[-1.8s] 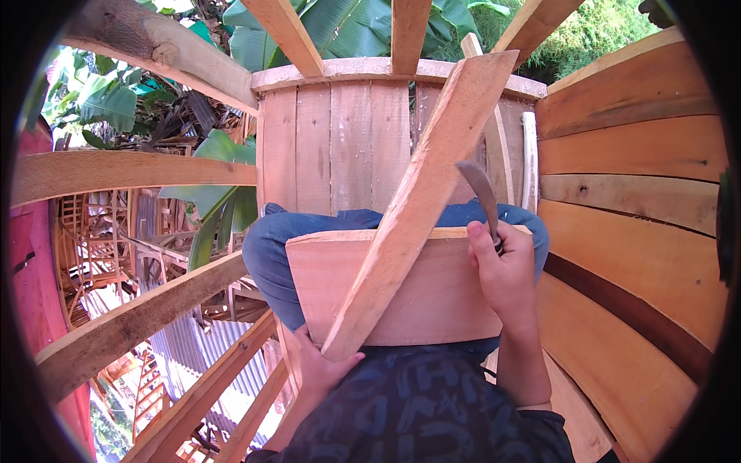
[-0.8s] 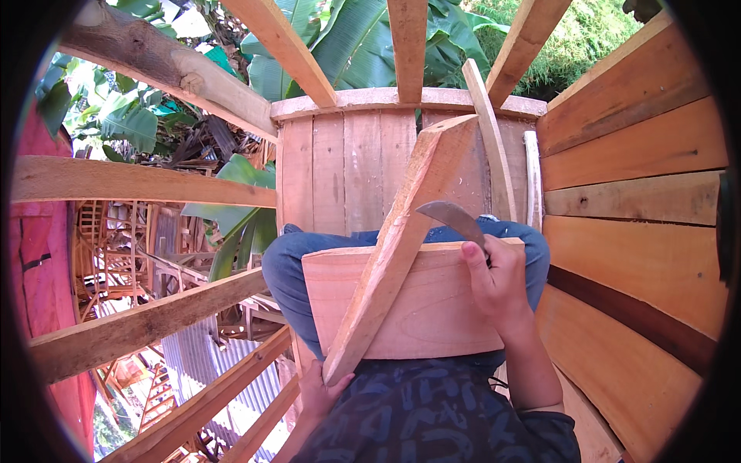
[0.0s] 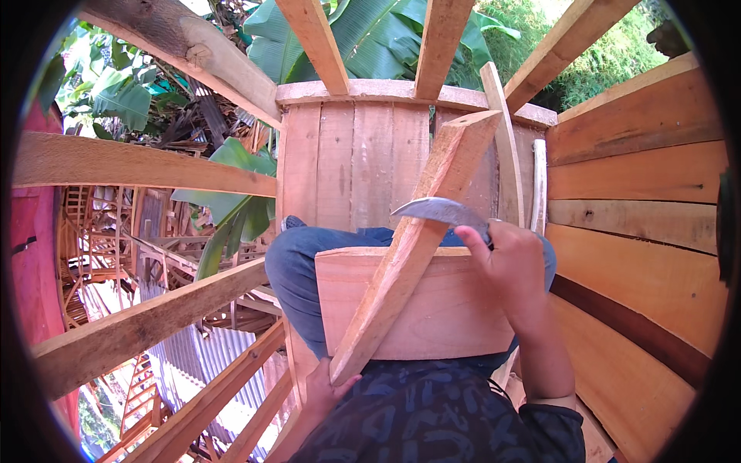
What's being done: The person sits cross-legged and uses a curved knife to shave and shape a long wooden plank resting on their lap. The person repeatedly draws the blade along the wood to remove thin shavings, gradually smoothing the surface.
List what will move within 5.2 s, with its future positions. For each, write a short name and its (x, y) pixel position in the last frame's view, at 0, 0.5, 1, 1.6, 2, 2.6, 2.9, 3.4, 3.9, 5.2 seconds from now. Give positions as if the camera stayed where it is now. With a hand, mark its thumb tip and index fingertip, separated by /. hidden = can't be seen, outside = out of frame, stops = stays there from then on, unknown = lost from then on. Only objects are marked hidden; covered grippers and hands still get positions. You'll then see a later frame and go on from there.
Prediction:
long rough wooden plank: (415, 243) (420, 247) (421, 247) (420, 245) (424, 242) (424, 249) (423, 245) (426, 248) (433, 250) (430, 237)
curved knife: (459, 215) (482, 176) (461, 194) (460, 204) (581, 117) (466, 212) (528, 127) (463, 193) (464, 211) (574, 141)
right hand: (457, 229)/(491, 246) (494, 187)/(520, 212) (457, 210)/(498, 224) (462, 218)/(503, 235) (561, 134)/(565, 179) (456, 230)/(502, 243) (524, 157)/(549, 195) (453, 208)/(499, 221) (461, 218)/(503, 234) (570, 161)/(575, 199)

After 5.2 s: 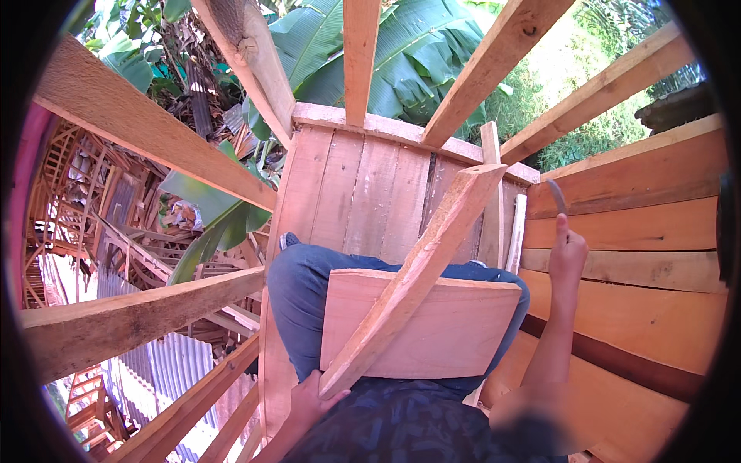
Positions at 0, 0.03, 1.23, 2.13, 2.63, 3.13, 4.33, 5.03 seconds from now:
long rough wooden plank: (419, 272) (419, 273) (390, 266) (416, 285) (381, 279) (388, 286) (394, 285) (400, 283)
curved knife: (559, 201) (549, 205) (503, 185) (500, 275) (482, 272) (461, 260) (470, 253) (482, 246)
left hand: (349, 393)/(322, 382) (349, 393)/(323, 381) (345, 392)/(320, 377) (325, 392)/(303, 394) (320, 399)/(303, 391) (321, 397)/(304, 393) (326, 397)/(307, 390) (328, 397)/(310, 386)
right hand: (554, 218)/(553, 249) (550, 224)/(549, 255) (511, 197)/(520, 226) (496, 295)/(493, 314) (481, 287)/(488, 302) (457, 272)/(486, 285) (468, 268)/(489, 281) (489, 288)/(497, 296)

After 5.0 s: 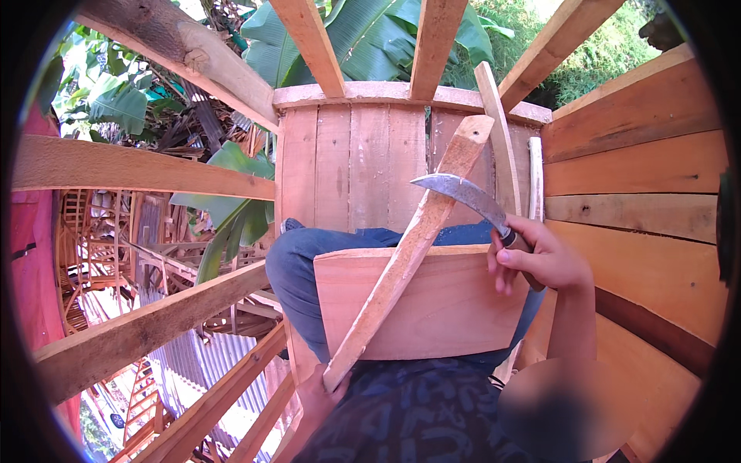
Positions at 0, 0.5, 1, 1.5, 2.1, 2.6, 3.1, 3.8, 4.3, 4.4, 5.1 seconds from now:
long rough wooden plank: (412, 250) (408, 253) (408, 248) (405, 257) (423, 264) (437, 269) (415, 261) (422, 260) (430, 262) stops
curved knife: (479, 201) (459, 235) (556, 185) (553, 188) (547, 190) (524, 172) (507, 244) (482, 225) (488, 229) (490, 232) (474, 233)
left hand: (349, 376)/(331, 367) (348, 376)/(332, 369) (348, 375)/(331, 368) (345, 381)/(328, 374) (342, 382)/(326, 375) (347, 396)/(339, 377) (353, 396)/(340, 375) (355, 395)/(347, 371) stops
right hand: (494, 251)/(505, 259) (467, 279)/(477, 275) (527, 223)/(532, 229) (533, 227)/(531, 233) (512, 219)/(519, 226) (492, 221)/(481, 198) (498, 263)/(502, 258) (478, 242)/(509, 251) (481, 246)/(507, 256) (483, 250)/(508, 259) (468, 248)/(509, 252)

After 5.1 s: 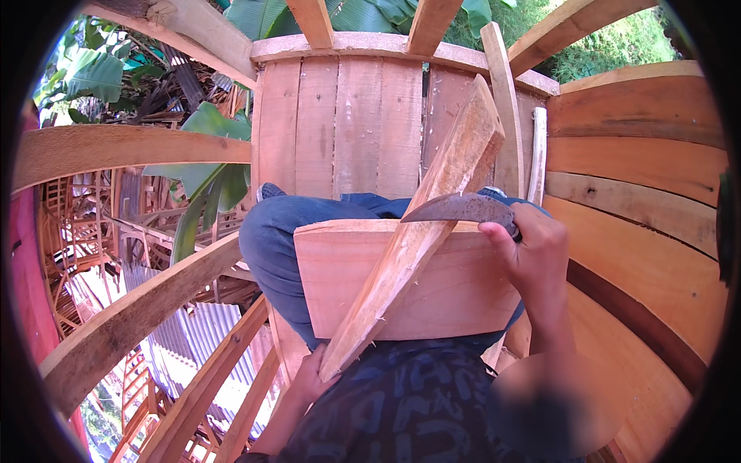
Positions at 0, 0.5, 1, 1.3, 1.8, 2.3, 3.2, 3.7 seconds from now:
curved knife: (482, 208) (493, 217) (517, 173) (499, 193) (603, 150) (513, 159) (506, 161) (570, 160)
right hand: (475, 226)/(518, 234) (485, 241)/(509, 251) (514, 191)/(539, 209) (497, 214)/(526, 230) (598, 173)/(598, 210) (520, 157)/(546, 187) (500, 174)/(536, 187) (571, 179)/(574, 208)

